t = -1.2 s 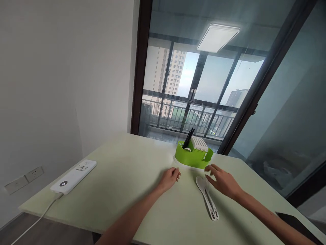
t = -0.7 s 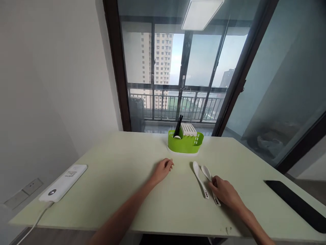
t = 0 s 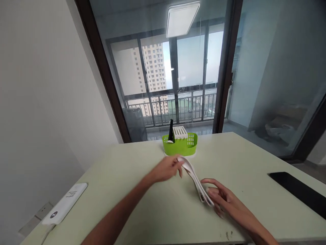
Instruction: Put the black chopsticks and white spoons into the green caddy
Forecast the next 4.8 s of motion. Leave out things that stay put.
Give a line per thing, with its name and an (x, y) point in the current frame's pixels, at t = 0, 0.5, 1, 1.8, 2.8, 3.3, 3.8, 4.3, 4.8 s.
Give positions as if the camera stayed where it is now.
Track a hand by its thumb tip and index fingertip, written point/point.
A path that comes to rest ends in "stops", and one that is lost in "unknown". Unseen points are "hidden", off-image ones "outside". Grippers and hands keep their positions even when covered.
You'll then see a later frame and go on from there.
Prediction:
white plastic spoon: (196, 179) (161, 132) (165, 140) (166, 140) hidden hidden hidden hidden hidden
white plastic spoon: (195, 184) (195, 184) (195, 184) (186, 187) (160, 135) (161, 139) (161, 140) hidden hidden
left hand: (184, 159)/(185, 165) (156, 127)/(159, 126) (160, 140)/(163, 137) (189, 174)/(186, 175) (158, 131)/(160, 131) (157, 139)/(160, 135) (142, 167)/(140, 161) (134, 172)/(135, 167) (135, 173)/(136, 168)
right hand: (208, 190)/(202, 187) (217, 189)/(212, 182) (215, 189)/(211, 184) (215, 193)/(211, 190) unknown

